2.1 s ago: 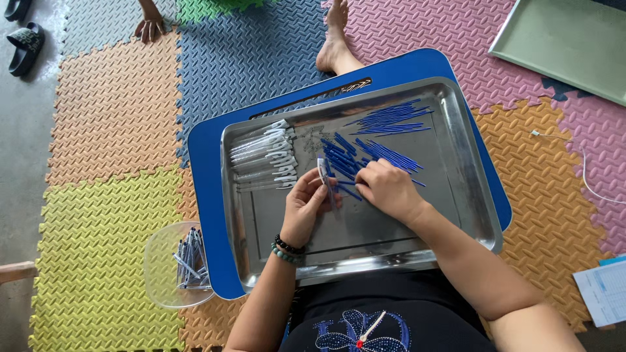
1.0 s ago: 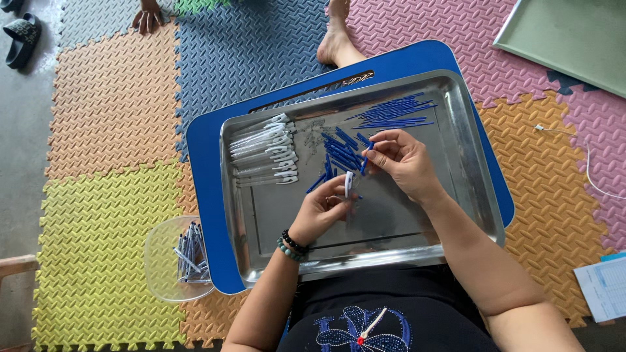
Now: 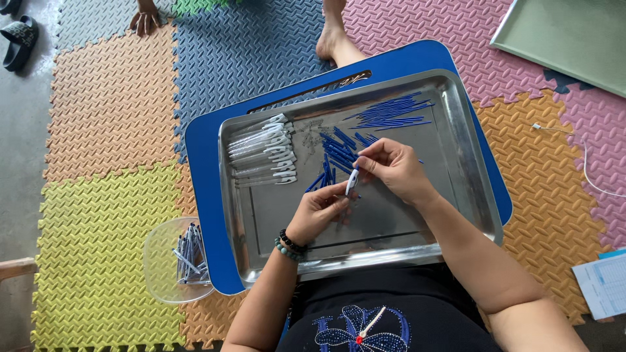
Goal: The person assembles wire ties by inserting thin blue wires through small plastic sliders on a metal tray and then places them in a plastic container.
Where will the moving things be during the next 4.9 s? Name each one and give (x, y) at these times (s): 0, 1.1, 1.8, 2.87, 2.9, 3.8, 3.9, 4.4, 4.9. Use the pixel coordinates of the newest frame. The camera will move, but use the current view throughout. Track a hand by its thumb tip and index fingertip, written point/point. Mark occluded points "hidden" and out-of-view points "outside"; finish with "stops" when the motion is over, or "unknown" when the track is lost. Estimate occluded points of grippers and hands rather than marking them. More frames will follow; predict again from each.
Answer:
clear pen barrel with white clip: (350, 191) (348, 193) (287, 174) hidden hidden hidden hidden hidden hidden
clear pen barrel with white clip: hidden hidden hidden hidden hidden (330, 163) (326, 163) (348, 180) (350, 183)
left hand: (350, 202)/(353, 181) (348, 202)/(352, 184) (294, 191)/(294, 172) (278, 186)/(276, 169) (278, 186)/(275, 168) (345, 170)/(333, 154) (339, 171)/(328, 156) (360, 192)/(351, 164) (360, 195)/(353, 170)
right hand: (356, 158)/(359, 155) (354, 167)/(357, 169) (349, 160)/(348, 155) (332, 171)/(338, 165) (333, 170)/(338, 165) (347, 168)/(345, 158) (344, 179)/(341, 170) (349, 165)/(351, 157) (351, 168)/(354, 163)

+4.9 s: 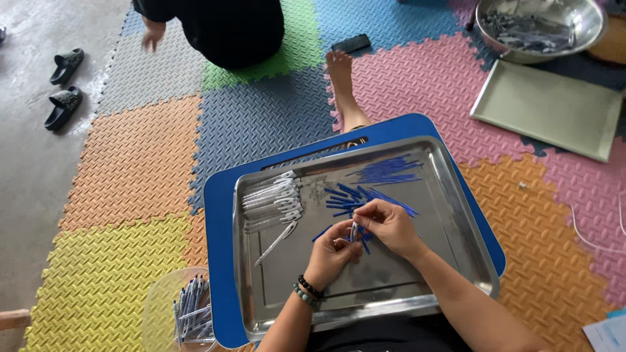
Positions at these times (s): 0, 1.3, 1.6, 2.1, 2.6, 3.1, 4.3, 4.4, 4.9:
clear pen barrel with white clip: (353, 233) (352, 232) (343, 227) (336, 226) (341, 228) (353, 239) (339, 231) (338, 230) (342, 234)
thin blue ink refill: hidden hidden hidden hidden (383, 200) (371, 205) hidden hidden hidden
left hand: (362, 244)/(356, 221) (357, 239)/(356, 221) (348, 232)/(344, 210) (341, 230)/(333, 204) (341, 231)/(336, 207) (356, 240)/(354, 216) (339, 231)/(327, 201) (338, 231)/(327, 201) (344, 237)/(339, 208)
right hand: (354, 218)/(356, 213) (357, 216)/(354, 218) (366, 201)/(360, 191) (400, 193)/(404, 189) (389, 182)/(398, 178) (389, 182)/(387, 181) (358, 208)/(363, 205) (359, 207)/(363, 207) (359, 206)/(358, 206)

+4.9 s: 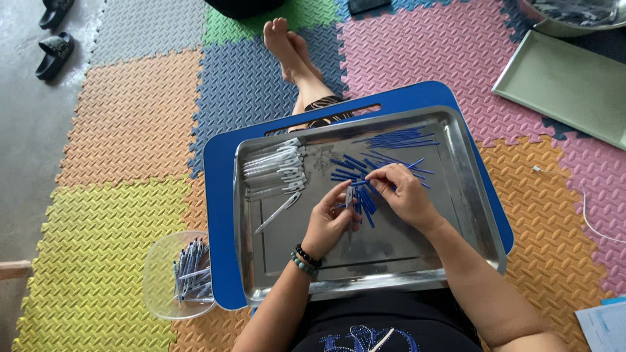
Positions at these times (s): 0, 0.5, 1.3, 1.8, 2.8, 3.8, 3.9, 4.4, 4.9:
clear pen barrel with white clip: (349, 207) (363, 216) (364, 215) (369, 203) (369, 204) hidden hidden hidden hidden
clear pen barrel with white clip: (278, 212) (278, 212) (278, 212) (278, 212) (278, 212) (282, 207) (288, 203) (355, 194) (363, 213)
short blue plastic tube: (361, 183) (373, 185) (369, 190) hidden hidden hidden hidden hidden hidden
left hand: (352, 210)/(348, 180) (365, 223)/(368, 193) (367, 221)/(368, 202) (365, 219)/(367, 205) (365, 220)/(369, 210) (286, 214)/(283, 204) (297, 215)/(291, 199) (359, 203)/(354, 173) (364, 218)/(364, 189)
right hand: (370, 180)/(369, 179) (376, 177)/(371, 167) (367, 188)/(365, 177) (378, 173)/(380, 172) (378, 176)/(378, 185) (349, 191)/(354, 193) (349, 191)/(351, 191) (375, 179)/(373, 169) (366, 188)/(367, 179)

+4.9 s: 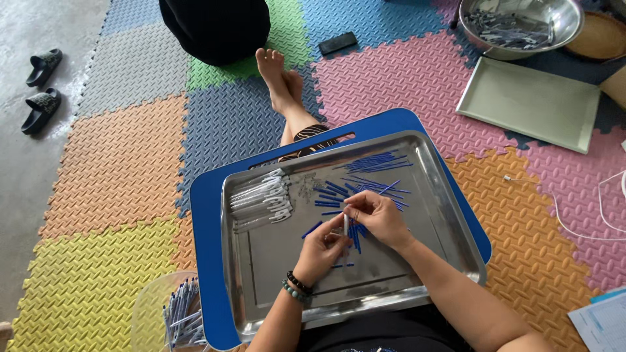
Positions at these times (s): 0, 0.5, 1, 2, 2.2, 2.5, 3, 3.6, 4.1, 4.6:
clear pen barrel with white clip: (345, 235) (345, 235) (340, 233) (336, 231) (344, 239) (350, 248) (352, 249) (326, 225) (322, 225) (334, 231)
thin blue ink refill: (388, 188) (388, 188) (375, 196) (354, 203) (358, 203) (363, 204) (355, 217) hidden hidden hidden
left hand: (347, 239)/(345, 211) (347, 241)/(343, 214) (340, 239)/(340, 210) (339, 238)/(334, 208) (347, 245)/(346, 215) (352, 251)/(354, 221) (355, 254)/(357, 223) (330, 228)/(319, 203) (322, 223)/(312, 201) (336, 231)/(328, 205)
right hand: (346, 210)/(346, 202) (345, 213)/(344, 216) (390, 193)/(390, 188) (364, 199)/(363, 199) (365, 195)/(367, 183) (371, 188)/(373, 175) (355, 210)/(352, 193) (348, 230)/(346, 221) (356, 247)/(359, 230) (355, 240)/(361, 231)

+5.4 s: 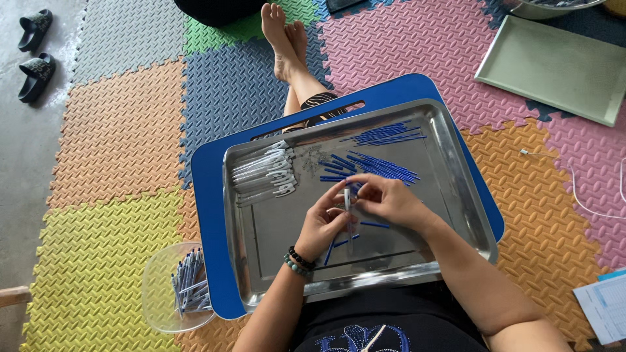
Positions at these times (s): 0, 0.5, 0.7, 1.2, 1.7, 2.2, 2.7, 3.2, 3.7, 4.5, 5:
clear pen barrel with white clip: (348, 213) (355, 216) (355, 216) (357, 217) (354, 220) (355, 223) (357, 224) (357, 227) (358, 208) stops
short blue plastic tube: (360, 192) (363, 178) (361, 183) (362, 192) hidden hidden hidden hidden hidden hidden hidden
left hand: (350, 213)/(343, 181) (356, 221)/(357, 195) (357, 219)/(359, 195) (358, 219)/(362, 199) (355, 216)/(360, 200) (356, 218)/(360, 202) (357, 220)/(363, 205) (358, 222)/(362, 206) (356, 220)/(362, 209) (360, 226)/(365, 214) (359, 226)/(363, 212)
right hand: (355, 208)/(345, 180) (362, 185)/(360, 163) (358, 182)/(357, 168) (360, 184)/(361, 182) (353, 191)/(353, 196) (355, 195)/(357, 198) (359, 197)/(358, 199) (359, 198)/(361, 202) (366, 178)/(367, 185) (366, 178)/(374, 196) (368, 180)/(377, 196)

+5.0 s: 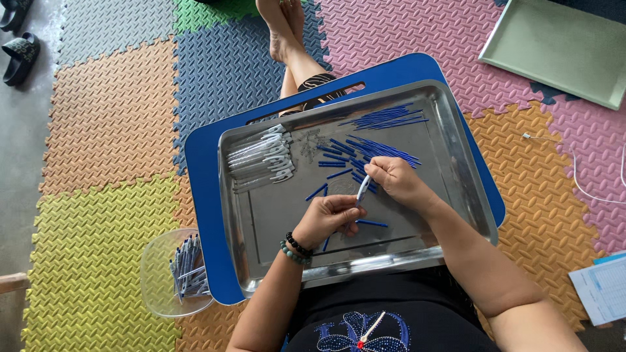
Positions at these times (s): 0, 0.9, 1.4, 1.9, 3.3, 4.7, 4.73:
clear pen barrel with white clip: hidden hidden hidden (276, 189) (340, 186) stops
left hand: (358, 213)/(362, 198) (203, 225)/(196, 214) (258, 188)/(262, 179) (276, 192)/(273, 185) (341, 195)/(342, 176) (336, 195)/(339, 173) (336, 196)/(339, 173)
right hand: (367, 166)/(376, 182) (357, 159)/(359, 161) (296, 165)/(301, 165) (338, 172)/(329, 168) (379, 141)/(379, 140) (374, 151)/(371, 149) (374, 151)/(370, 149)

